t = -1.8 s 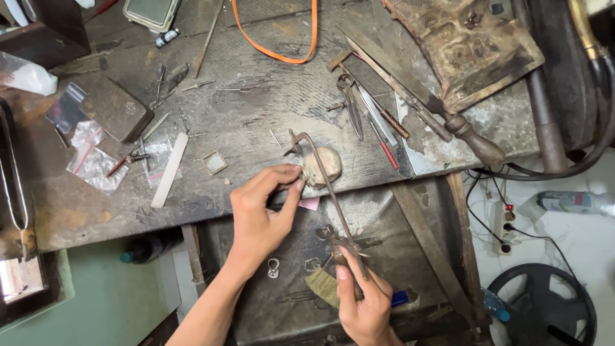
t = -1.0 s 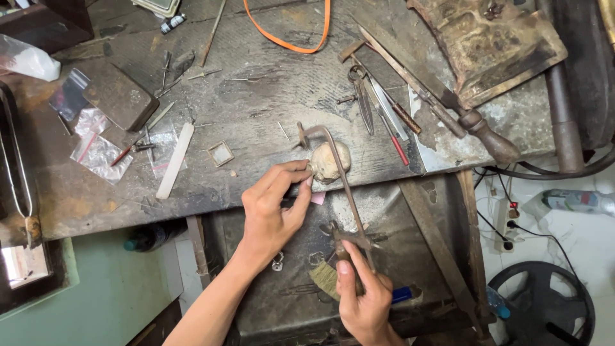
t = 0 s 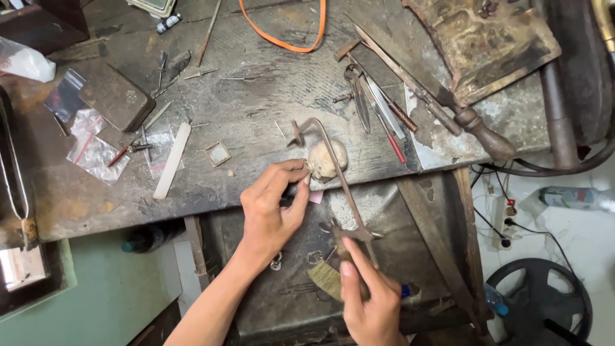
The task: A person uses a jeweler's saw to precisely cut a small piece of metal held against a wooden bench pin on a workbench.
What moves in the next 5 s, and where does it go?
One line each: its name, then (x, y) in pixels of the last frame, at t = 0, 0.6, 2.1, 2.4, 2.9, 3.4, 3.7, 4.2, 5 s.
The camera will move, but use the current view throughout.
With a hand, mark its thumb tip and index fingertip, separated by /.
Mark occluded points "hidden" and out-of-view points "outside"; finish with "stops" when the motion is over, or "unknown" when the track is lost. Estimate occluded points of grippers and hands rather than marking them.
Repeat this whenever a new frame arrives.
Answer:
jeweler's saw with wooden handle: (350, 197) (343, 181) (351, 203) (346, 195) (347, 193) (347, 187) (351, 191) (350, 194) (344, 184)
right hand: (345, 269)/(346, 242) (337, 244)/(335, 217) (344, 269)/(347, 247) (341, 260)/(346, 236) (340, 260)/(341, 235) (341, 251)/(341, 226) (347, 257)/(347, 232) (345, 259)/(346, 232) (343, 247)/(342, 223)

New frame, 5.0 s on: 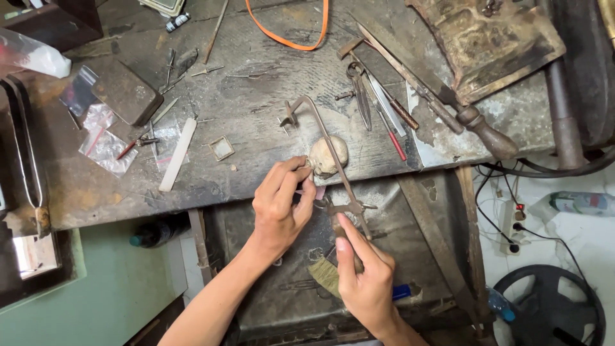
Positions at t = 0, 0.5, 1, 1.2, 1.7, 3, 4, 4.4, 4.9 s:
jeweler's saw with wooden handle: (344, 179) (350, 193) (359, 201) (347, 180) (357, 197) (348, 187) (382, 177) (356, 185) (355, 185)
right hand: (342, 241)/(341, 218) (345, 259)/(347, 232) (355, 268)/(356, 241) (344, 248)/(344, 220) (355, 268)/(356, 239) (350, 253)/(349, 228) (369, 243)/(372, 221) (349, 249)/(349, 225) (346, 251)/(345, 226)

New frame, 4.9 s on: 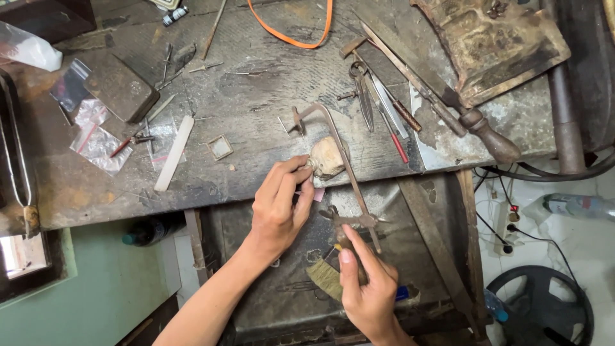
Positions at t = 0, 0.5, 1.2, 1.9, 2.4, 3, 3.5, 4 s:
jeweler's saw with wooden handle: (356, 187) (361, 200) (357, 194) (356, 191) (388, 194) (383, 178) stops
left hand: (308, 176)/(307, 173) (308, 176)/(303, 175) (306, 177)/(303, 178) (305, 175)/(303, 178) (305, 174)/(303, 175) (305, 169)/(303, 172) (313, 170)/(305, 170) (310, 173)/(293, 151)
right hand: (346, 254)/(345, 229) (355, 268)/(354, 240) (350, 265)/(349, 235) (352, 260)/(351, 232) (372, 275)/(375, 248) (370, 245)/(373, 222) stops

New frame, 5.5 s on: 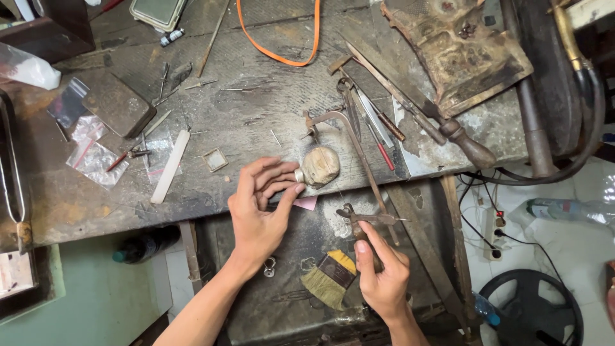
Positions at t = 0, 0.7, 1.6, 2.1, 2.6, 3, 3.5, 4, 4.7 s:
jeweler's saw with wooden handle: (373, 185) (374, 184) (377, 185) (375, 185) (373, 185) (371, 184) (377, 184) (348, 207) (338, 215)
small silver ring: (299, 176) (274, 181) stops
white wax stick: (170, 167) (170, 167) (170, 167) (170, 167) (170, 167) (170, 166) (217, 183) (313, 228) (215, 178)
left hand: (300, 186)/(278, 163) (313, 239)/(310, 222) (315, 253)/(328, 237) (316, 252)/(317, 229) (261, 227)/(255, 203) (173, 178)/(156, 161) (203, 197)/(211, 174) (305, 233)/(317, 219) (216, 186)/(186, 156)
right hand: (361, 246)/(363, 224) (361, 247)/(363, 224) (360, 246)/(362, 223) (357, 246)/(361, 224) (354, 245)/(361, 224) (355, 244)/(365, 221) (358, 247)/(368, 219) (347, 257)/(356, 244) (347, 258)/(352, 247)

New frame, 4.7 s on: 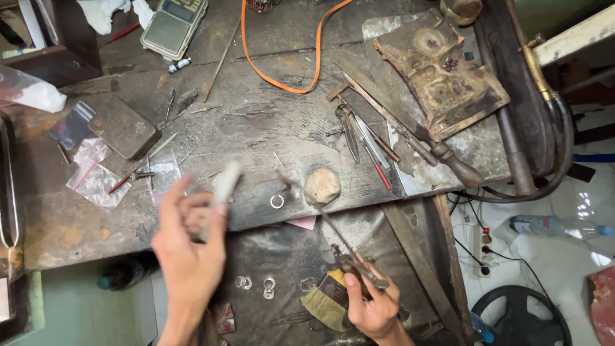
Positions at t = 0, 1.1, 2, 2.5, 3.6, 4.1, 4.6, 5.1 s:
jeweler's saw with wooden handle: (337, 234) (339, 226) (351, 221) (371, 208) (334, 210) stops
small silver ring: (277, 202) (277, 202) (280, 200) (294, 190) (303, 195) stops
white wax stick: (219, 199) (158, 183) stops
left hand: (221, 207)/(193, 177) (255, 244)/(225, 207) (282, 218)/(284, 199) (293, 195)/(295, 181) (303, 196)/(304, 196) (300, 197)/(302, 198) (300, 197)/(303, 196) (300, 196)/(301, 202)
right hand: (347, 276)/(352, 265) (347, 274)/(358, 257) (354, 268)/(362, 252) (358, 274)/(375, 242) (332, 262)/(334, 244) (330, 259)/(333, 241) stops

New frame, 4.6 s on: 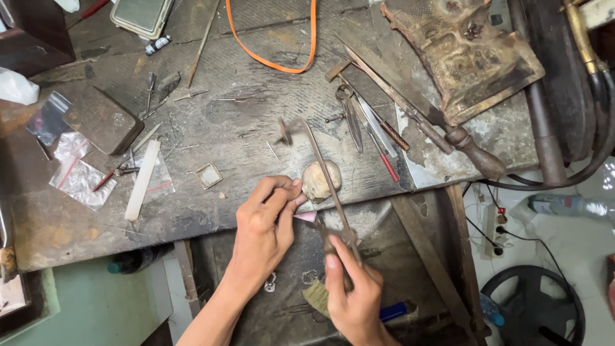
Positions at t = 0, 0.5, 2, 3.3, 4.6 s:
right hand: (330, 260)/(331, 239) (331, 262)/(331, 239) (329, 262)/(330, 236) (332, 276)/(334, 252) (329, 263)/(331, 239)

